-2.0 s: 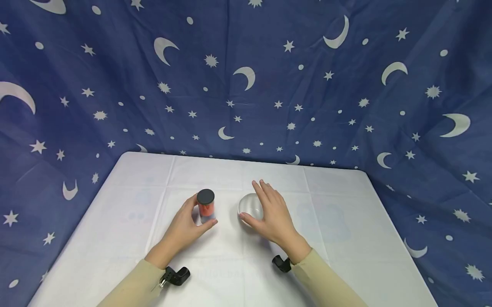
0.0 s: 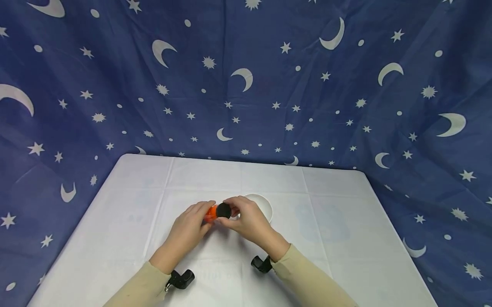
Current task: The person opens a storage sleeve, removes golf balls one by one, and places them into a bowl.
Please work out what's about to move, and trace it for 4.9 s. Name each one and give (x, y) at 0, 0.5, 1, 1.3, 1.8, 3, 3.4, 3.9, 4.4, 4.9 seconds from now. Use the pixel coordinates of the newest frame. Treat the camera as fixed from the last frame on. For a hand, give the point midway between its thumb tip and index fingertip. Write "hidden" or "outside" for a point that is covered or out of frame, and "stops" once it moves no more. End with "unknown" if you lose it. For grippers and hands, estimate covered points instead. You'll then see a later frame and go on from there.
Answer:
clear plastic sleeve: (211, 214) (213, 216) (215, 218) (212, 215) (207, 214) (195, 206) (197, 208) (198, 209) (199, 210) (206, 213)
black round cap: (224, 211) (226, 216) (230, 217) (232, 212) (238, 206) (224, 238) (222, 246) (228, 247) stops
orange golf ball: (214, 211) (218, 215) (220, 217) (218, 215) (212, 212) (198, 202) (200, 204) (201, 205) (203, 206) (210, 210)
orange golf ball: (208, 217) (210, 218) (212, 220) (207, 218) (202, 216) (193, 211) (194, 213) (196, 214) (197, 214) (201, 216)
left hand: (213, 213) (213, 215) (216, 218) (212, 216) (207, 214) (199, 207) (200, 210) (201, 211) (202, 211) (209, 214)
right hand: (221, 213) (225, 219) (229, 222) (231, 216) (236, 209) (224, 240) (221, 247) (227, 249) (228, 236) (233, 215)

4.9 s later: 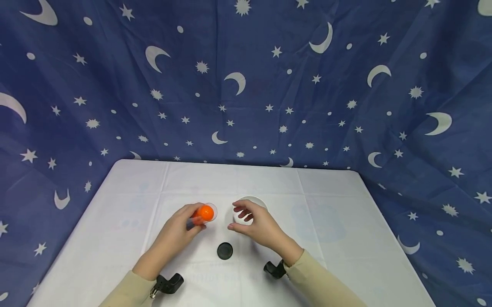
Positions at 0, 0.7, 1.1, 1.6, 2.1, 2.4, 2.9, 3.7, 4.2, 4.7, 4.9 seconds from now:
clear plastic sleeve: (201, 216) (211, 221) (211, 222) (210, 220) (210, 219) stops
orange golf ball: (206, 213) (219, 219) (220, 221) (218, 220) (218, 220) (219, 220) (219, 221) (230, 221) (232, 219) (244, 209) (245, 207)
orange golf ball: (197, 219) (206, 222) (206, 223) (204, 219) (203, 218) (203, 216) (203, 216) (212, 217) stops
blue golf ball: (190, 223) hidden hidden hidden hidden hidden hidden (199, 212) stops
right hand: (229, 217) (228, 220) (226, 221) (225, 222) (225, 222) (225, 222) (225, 223) (226, 220) (228, 220) (239, 210) (241, 208)

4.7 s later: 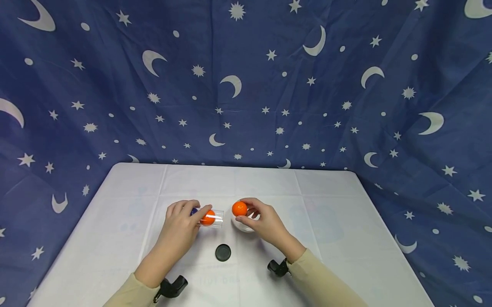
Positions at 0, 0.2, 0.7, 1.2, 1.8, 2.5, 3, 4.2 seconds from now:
right hand: (236, 211) (238, 210) (236, 213) (236, 215) (240, 211) (234, 219) (228, 224) (225, 226)

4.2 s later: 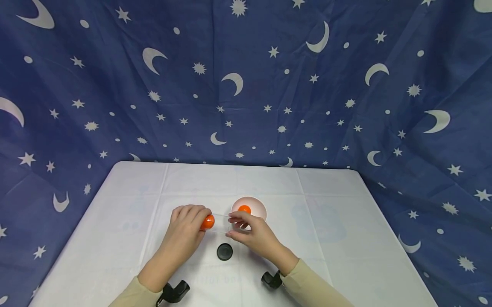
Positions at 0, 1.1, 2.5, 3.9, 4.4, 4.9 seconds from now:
orange golf ball: (208, 222) (227, 222) (240, 208) (247, 222) (252, 222) (252, 222)
right hand: (227, 225) (228, 224) (238, 210) (240, 219) (236, 226) (232, 227)

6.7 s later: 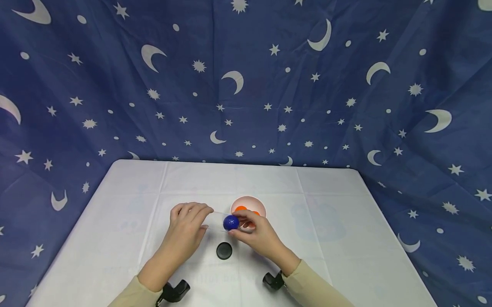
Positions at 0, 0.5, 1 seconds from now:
blue golf ball: (231, 223) (240, 216) (243, 216)
right hand: (230, 224) (238, 218) (241, 218)

